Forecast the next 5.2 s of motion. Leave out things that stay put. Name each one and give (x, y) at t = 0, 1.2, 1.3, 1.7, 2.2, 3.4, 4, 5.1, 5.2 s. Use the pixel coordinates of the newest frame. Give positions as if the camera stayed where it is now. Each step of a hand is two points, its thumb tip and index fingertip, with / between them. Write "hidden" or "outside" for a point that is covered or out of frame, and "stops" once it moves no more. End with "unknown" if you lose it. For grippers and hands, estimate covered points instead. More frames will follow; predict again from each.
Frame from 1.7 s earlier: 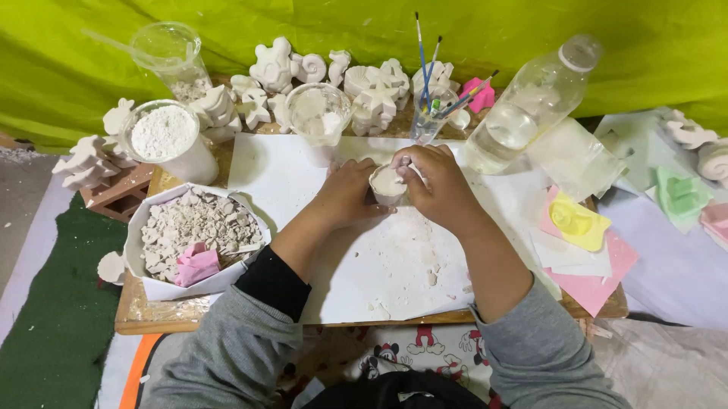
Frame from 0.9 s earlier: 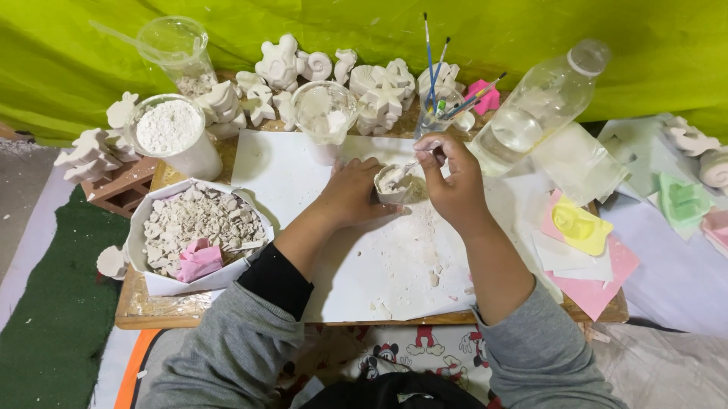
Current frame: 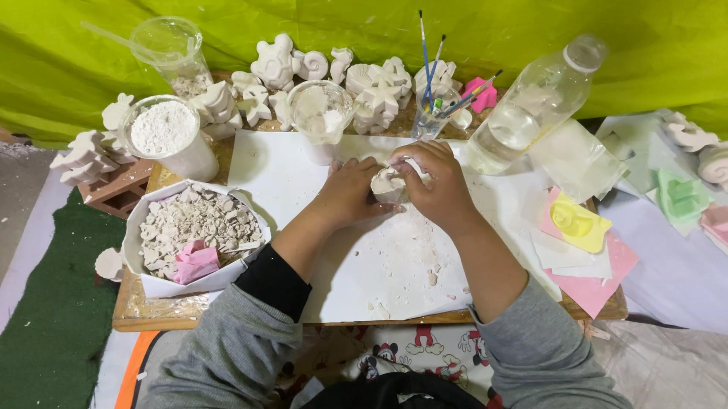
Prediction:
small stirring spoon: (397, 168) (407, 165) (410, 165) (405, 173) (405, 165) (399, 172) (408, 162) (405, 157) (407, 155)
yellow silicone mold with pink base: (576, 222) (576, 222) (576, 222) (576, 222) (576, 222) (576, 222) (576, 222) (590, 217) (566, 214)
left hand: (391, 210)/(387, 177) (391, 212)/(385, 174) (393, 215)/(385, 175) (391, 215)/(383, 179) (393, 214)/(381, 180) (396, 219)/(396, 180) (396, 214)/(395, 177) (407, 199)/(404, 166) (404, 193)/(403, 164)
right hand: (395, 162)/(387, 162) (404, 164)/(398, 166) (405, 161)/(402, 164) (399, 170)/(395, 173) (401, 162)/(396, 162) (399, 164)/(392, 167) (404, 162)/(396, 142) (546, 224)/(564, 218) (544, 224)/(560, 216)

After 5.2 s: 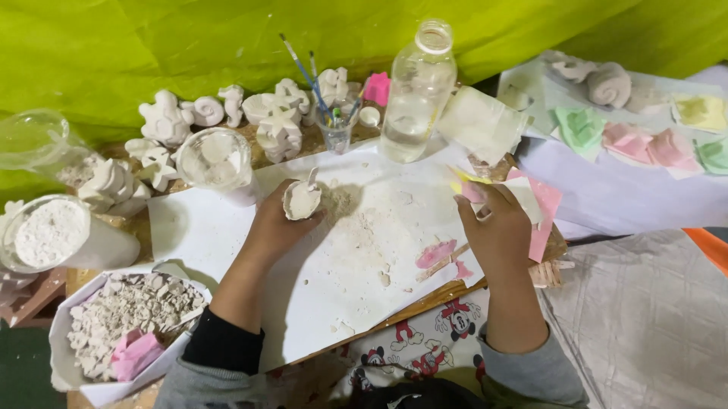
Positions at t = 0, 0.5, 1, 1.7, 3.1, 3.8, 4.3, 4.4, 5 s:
small plastic cup of plaster mix: (303, 200) (299, 194) (301, 201) (313, 207) (314, 208) (315, 209) (314, 210) stops
small stirring spoon: (313, 178) (310, 167) (316, 176) (320, 181) (325, 194) (322, 198) stops
yellow silicone mold with pink base: (472, 185) (341, 230) (332, 241) stops
left hand: (322, 215)/(313, 187) (318, 209)/(307, 178) (322, 219)/(310, 189) (338, 227)/(325, 197) (344, 225)/(326, 200) (345, 227)/(326, 201) (347, 223)/(326, 198) stops
right hand: (459, 199)/(472, 187) (351, 267)/(342, 251) (321, 189)/(310, 156) (316, 183)/(311, 179) (311, 199)/(306, 194) (308, 200)/(303, 197) (304, 198)/(304, 199) (306, 199)/(305, 201) (310, 203)/(306, 208)

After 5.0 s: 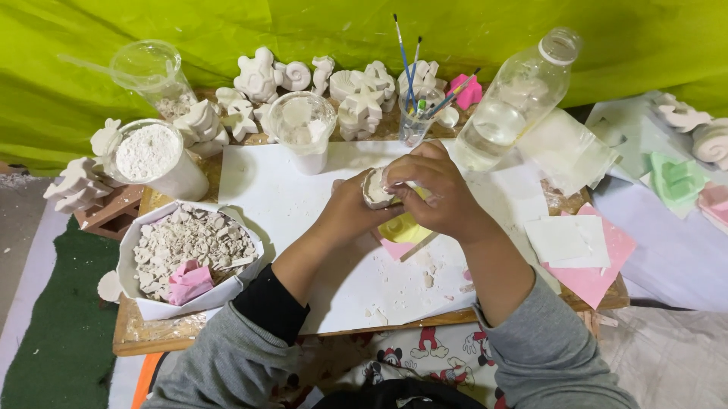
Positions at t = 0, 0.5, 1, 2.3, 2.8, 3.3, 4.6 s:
small stirring spoon: (397, 184) (405, 172) (390, 178) (393, 180) (398, 174) (402, 173) (393, 181)
left hand: (409, 210)/(394, 181) (403, 207)/(388, 173) (409, 209)/(395, 177) (414, 214)/(394, 188) (413, 210)/(392, 180) (406, 213)/(393, 177) (383, 217)/(393, 180)
right hand: (387, 183)/(384, 187) (408, 164)/(407, 158) (388, 174)/(387, 175) (389, 175)/(390, 173) (395, 167)/(393, 167) (401, 166)/(400, 166) (389, 174)/(390, 176)

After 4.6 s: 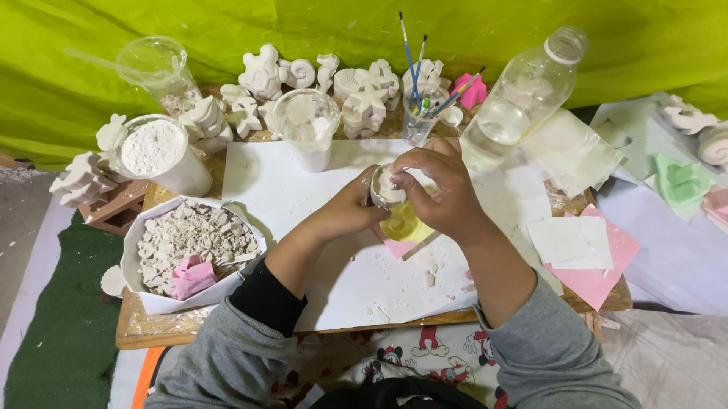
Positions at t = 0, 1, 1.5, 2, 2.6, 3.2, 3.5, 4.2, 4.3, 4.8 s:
small stirring spoon: (397, 178) (394, 178) (399, 170) (409, 174) (408, 175) (403, 177) (406, 171) (412, 171) (411, 171) (412, 161)
left hand: (386, 215)/(396, 179) (384, 214)/(395, 184) (387, 217)/(399, 183) (385, 213)/(396, 179) (382, 211)/(396, 176) (384, 215)/(396, 180) (384, 217)/(397, 182) (385, 214)/(390, 187) (382, 212)/(390, 184) (375, 205)/(383, 163)
right hand: (393, 171)/(394, 174) (394, 169)/(394, 169) (401, 159)/(400, 160) (406, 163)/(407, 161) (411, 164)/(414, 161) (396, 173)/(398, 171) (403, 163)/(406, 161) (416, 162)/(420, 160) (415, 162)/(418, 161) (432, 171)/(422, 120)

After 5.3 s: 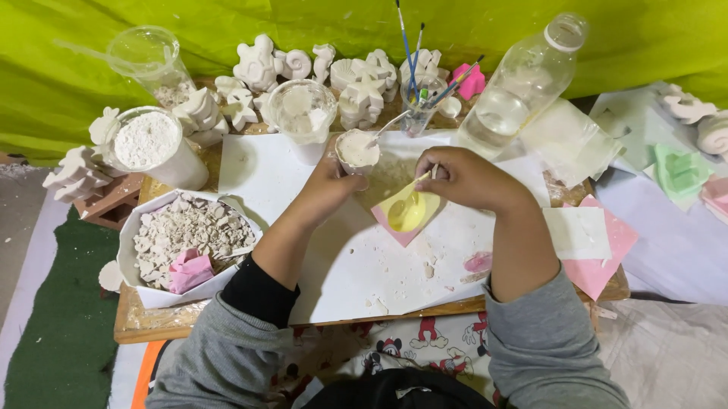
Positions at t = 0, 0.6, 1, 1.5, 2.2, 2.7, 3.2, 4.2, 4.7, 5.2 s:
small stirring spoon: (388, 126) (388, 125) (389, 126) (389, 127) (383, 121) (386, 121) (389, 127) (392, 134) (394, 133) (397, 150)
yellow silicone mold with pink base: (406, 210) (406, 193) (398, 188) (400, 195) (399, 153) (407, 138) (401, 157) (398, 189) (390, 186) (404, 189)
left hand: (367, 187)/(367, 139) (361, 185)/(362, 141) (363, 185)/(363, 140) (362, 184)/(360, 140) (360, 181)/(356, 136) (357, 180)/(356, 138) (361, 182)/(358, 139) (362, 178)/(361, 137) (361, 181)/(360, 142) (365, 187)/(362, 157)
right hand: (422, 184)/(421, 179) (433, 188)/(437, 178) (424, 181)/(426, 173) (420, 169)/(415, 166) (420, 155)/(428, 152) (419, 152)/(430, 162) (413, 174)/(419, 176) (412, 165)/(411, 156) (398, 193)/(392, 193) (414, 163)/(412, 131)

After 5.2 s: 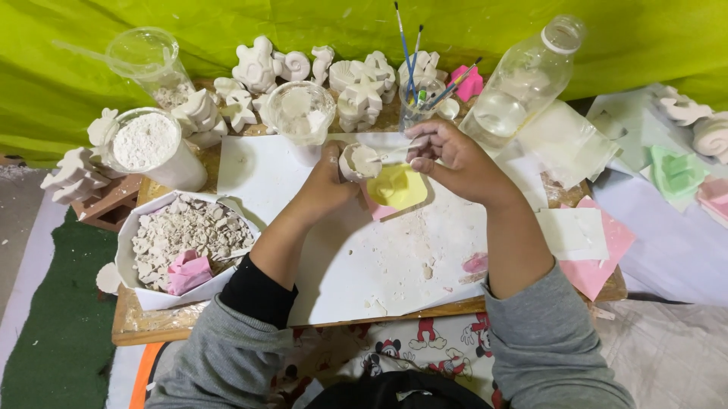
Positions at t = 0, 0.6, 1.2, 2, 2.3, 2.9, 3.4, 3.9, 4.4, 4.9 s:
small plastic cup of plaster mix: (359, 164) (371, 176) (373, 177) (375, 179) (377, 177) (385, 173) stops
small stirring spoon: (396, 152) (406, 160) (407, 160) (412, 159) (418, 154) (423, 155) (427, 166) (429, 162) (428, 173) (427, 165)
left hand: (364, 189)/(361, 159) (358, 199)/(359, 168) (362, 197)/(362, 163) (360, 192)/(367, 161) (365, 190)/(371, 162) (379, 191)/(379, 165) (378, 178)/(375, 149) (379, 185)/(379, 156) (374, 181)/(373, 154) (370, 176)/(369, 154)
right hand: (413, 165)/(411, 133) (415, 164)/(411, 157) (415, 162)/(414, 156) (416, 161)/(415, 156) (420, 156)/(420, 151) (431, 153)/(431, 147) (431, 171)/(428, 165) (445, 163)/(440, 158) (446, 174)/(441, 173) (436, 168)/(433, 163)

